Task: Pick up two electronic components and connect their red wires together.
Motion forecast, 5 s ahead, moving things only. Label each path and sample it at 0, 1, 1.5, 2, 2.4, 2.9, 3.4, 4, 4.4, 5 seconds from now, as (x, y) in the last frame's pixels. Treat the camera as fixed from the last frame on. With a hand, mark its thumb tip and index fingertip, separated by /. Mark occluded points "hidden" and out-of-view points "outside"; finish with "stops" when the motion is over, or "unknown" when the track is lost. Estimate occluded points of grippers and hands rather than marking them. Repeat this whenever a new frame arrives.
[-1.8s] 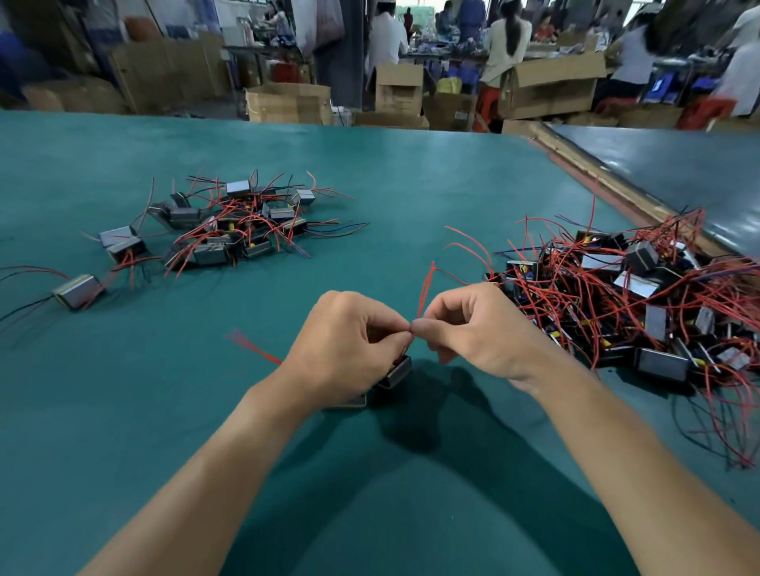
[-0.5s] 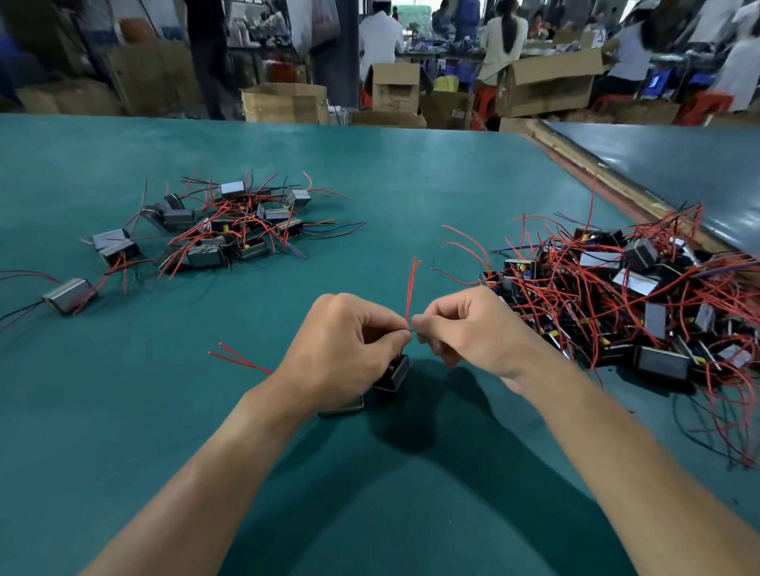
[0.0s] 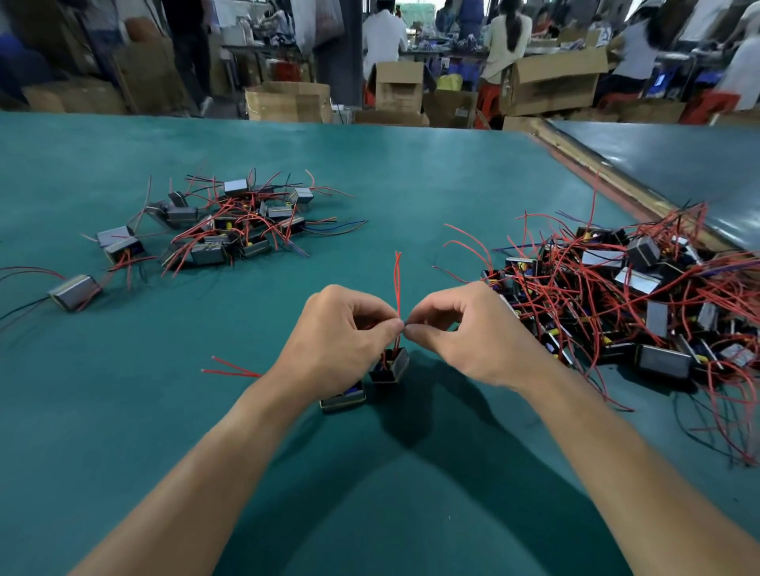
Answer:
black box component with red wires: (343, 398) (340, 396) (340, 395) (344, 404) (346, 404) (343, 399) (343, 396) (341, 392) (353, 393) (351, 373)
black box component with red wires: (389, 367) (392, 369) (395, 370) (392, 373) (393, 372) (393, 367) (392, 364) (389, 364) (398, 357) (394, 334)
left hand: (396, 320)/(400, 339) (394, 323)/(397, 343) (397, 328)/(400, 345) (397, 328)/(398, 344) (404, 326)/(401, 340) (393, 322)/(396, 340) (393, 319)/(398, 332) (395, 317)/(398, 333) (403, 316)/(405, 330) (367, 277)/(373, 284)
right hand: (400, 328)/(405, 336) (396, 327)/(409, 334) (405, 330)/(410, 335) (404, 325)/(421, 345) (409, 325)/(427, 348) (402, 323)/(412, 329) (405, 331)/(401, 329) (401, 327)/(408, 338) (409, 326)/(418, 332) (361, 380)/(368, 311)

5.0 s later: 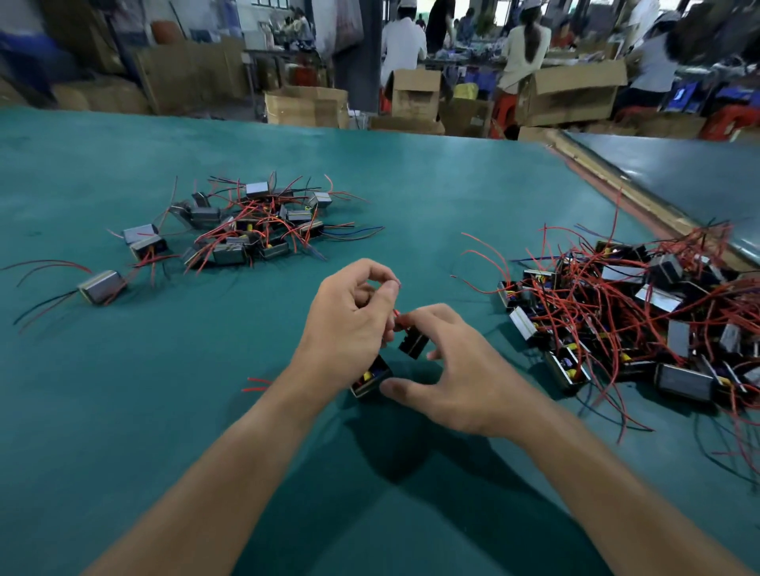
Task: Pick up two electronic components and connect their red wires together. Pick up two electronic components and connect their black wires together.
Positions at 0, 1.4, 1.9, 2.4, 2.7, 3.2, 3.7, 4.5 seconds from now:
black box component with red wires: (369, 378) (468, 321) (533, 306) (593, 293) stops
black box component with red wires: (413, 341) (478, 269) (545, 265) (608, 262) stops
black and grey component with red and black wires: (229, 253) (229, 253) (229, 253) (229, 253) (229, 253) (229, 253) (235, 258) (410, 350)
left hand: (387, 283)/(393, 291) (356, 264)/(344, 277) (223, 262)/(186, 258) (269, 255)/(284, 261) (248, 257)/(226, 247) (251, 268)/(217, 267) (257, 261)/(267, 263) (380, 334)/(394, 302)
right hand: (378, 384)/(387, 317) (456, 278)/(464, 260) (555, 271)/(619, 235) (492, 286)/(493, 265) (473, 300)/(469, 290) (466, 301)/(459, 303) (458, 308)/(454, 314) (428, 314)/(412, 327)

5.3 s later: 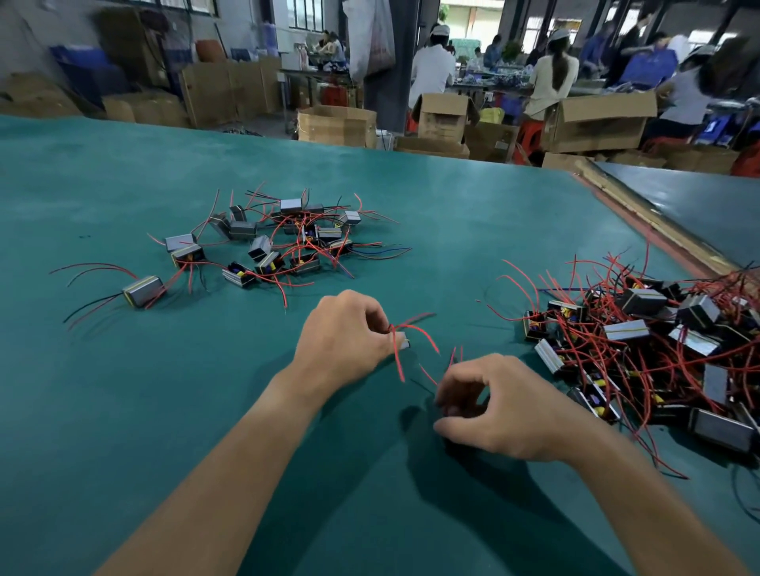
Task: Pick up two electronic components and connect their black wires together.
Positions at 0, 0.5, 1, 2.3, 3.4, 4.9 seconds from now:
black and grey component with red and black wires: (399, 342) (383, 366) (377, 370) (379, 391) (375, 401) (375, 400)
black and grey component with red and black wires: (457, 416) (474, 397) (487, 399) (480, 424) stops
left hand: (404, 334)/(384, 340) (401, 349)/(391, 340) (387, 333)/(384, 340) (420, 314)/(430, 316) (418, 323)/(426, 317) (413, 317)/(416, 332)
right hand: (436, 425)/(442, 415) (458, 376)/(468, 380) (479, 344)/(497, 321) (467, 342)/(461, 342) (458, 347)/(467, 343) (460, 350)/(459, 366)

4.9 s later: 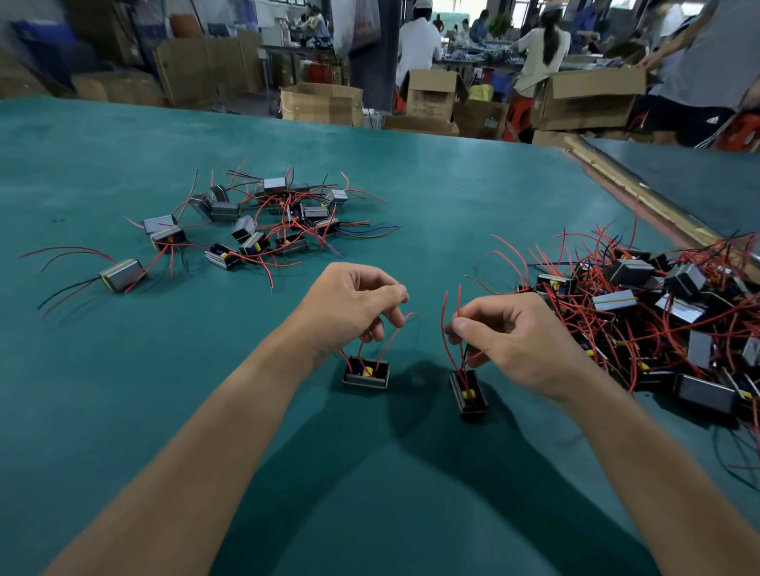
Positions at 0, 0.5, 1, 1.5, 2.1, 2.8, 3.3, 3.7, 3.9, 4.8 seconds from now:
black and grey component with red and black wires: (366, 374) (365, 373) (388, 364) (366, 317) (373, 351) (370, 352) (369, 356) (368, 360) (367, 362) hidden
black and grey component with red and black wires: (469, 393) (464, 385) (471, 357) (470, 362) (463, 374) stops
left hand: (401, 291)/(405, 304) (363, 284)/(372, 287) (367, 354)/(349, 354) (392, 334)/(398, 313) (409, 301)/(406, 313) (388, 326)/(391, 319) (406, 332)/(401, 327) (392, 324)/(396, 326) (388, 322)/(392, 327) (432, 329)/(411, 342)
right hand: (450, 322)/(449, 338) (468, 315)/(451, 316) (480, 305)/(473, 288) (489, 311)/(457, 308) (451, 335)/(452, 335) (473, 290)/(456, 286) (505, 307)/(509, 345) (508, 279)/(500, 337) (487, 308)/(507, 353) (458, 364)/(450, 345)

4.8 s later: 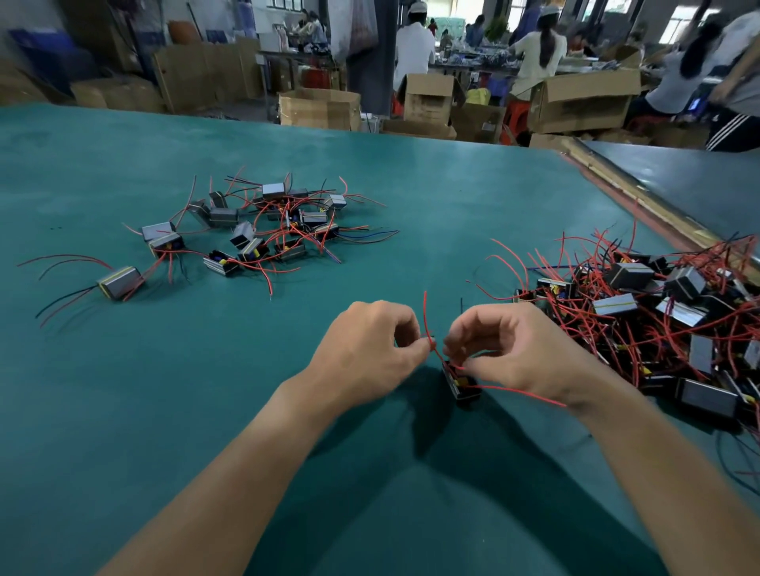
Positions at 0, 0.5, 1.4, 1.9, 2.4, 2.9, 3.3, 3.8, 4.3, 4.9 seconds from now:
black and grey component with red and black wires: hidden hidden hidden (387, 373) (385, 377) (382, 378) (385, 379) (389, 378) (390, 384) (398, 385)
left hand: (432, 337)/(411, 350) (442, 339)/(409, 349) (438, 319)/(408, 345) (425, 313)/(416, 334) (419, 315)/(421, 327) (423, 316)/(421, 323) (421, 336)/(425, 332) (437, 322)/(442, 324) (440, 329)/(448, 340) (447, 328)/(452, 333)
right hand: (459, 372)/(450, 353) (439, 338)/(440, 354) (443, 328)/(437, 331) (437, 335)/(441, 350) (455, 329)/(461, 320) (440, 326)/(434, 342) (432, 333)/(435, 365) (429, 339)/(438, 370) (446, 324)/(439, 322) (446, 323)/(441, 316)

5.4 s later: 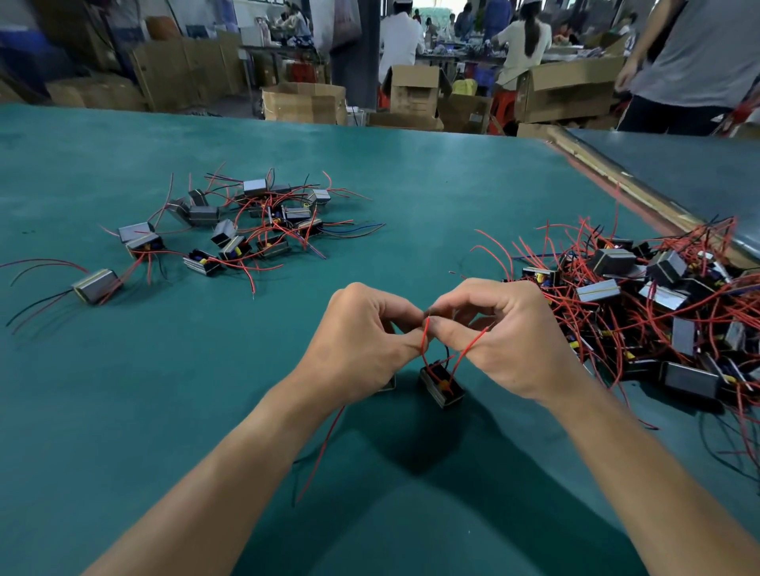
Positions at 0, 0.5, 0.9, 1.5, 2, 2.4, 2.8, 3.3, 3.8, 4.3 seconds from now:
black and grey component with red and black wires: (386, 384) (383, 386) (380, 388) (376, 390) (376, 391) (375, 392) (367, 387) (376, 389) (385, 391) (374, 402)
black and grey component with red and black wires: (441, 385) (442, 384) (443, 385) (454, 387) (454, 387) (453, 387) (430, 404) (432, 402) stops
right hand: (424, 320)/(427, 322) (430, 316)/(430, 322) (428, 315)/(427, 321) (433, 317)/(429, 325) (429, 329)/(435, 333) (436, 327)/(440, 336) (433, 314)/(437, 321) (427, 314)/(435, 336) (436, 311)/(438, 324) (426, 320)/(438, 334)

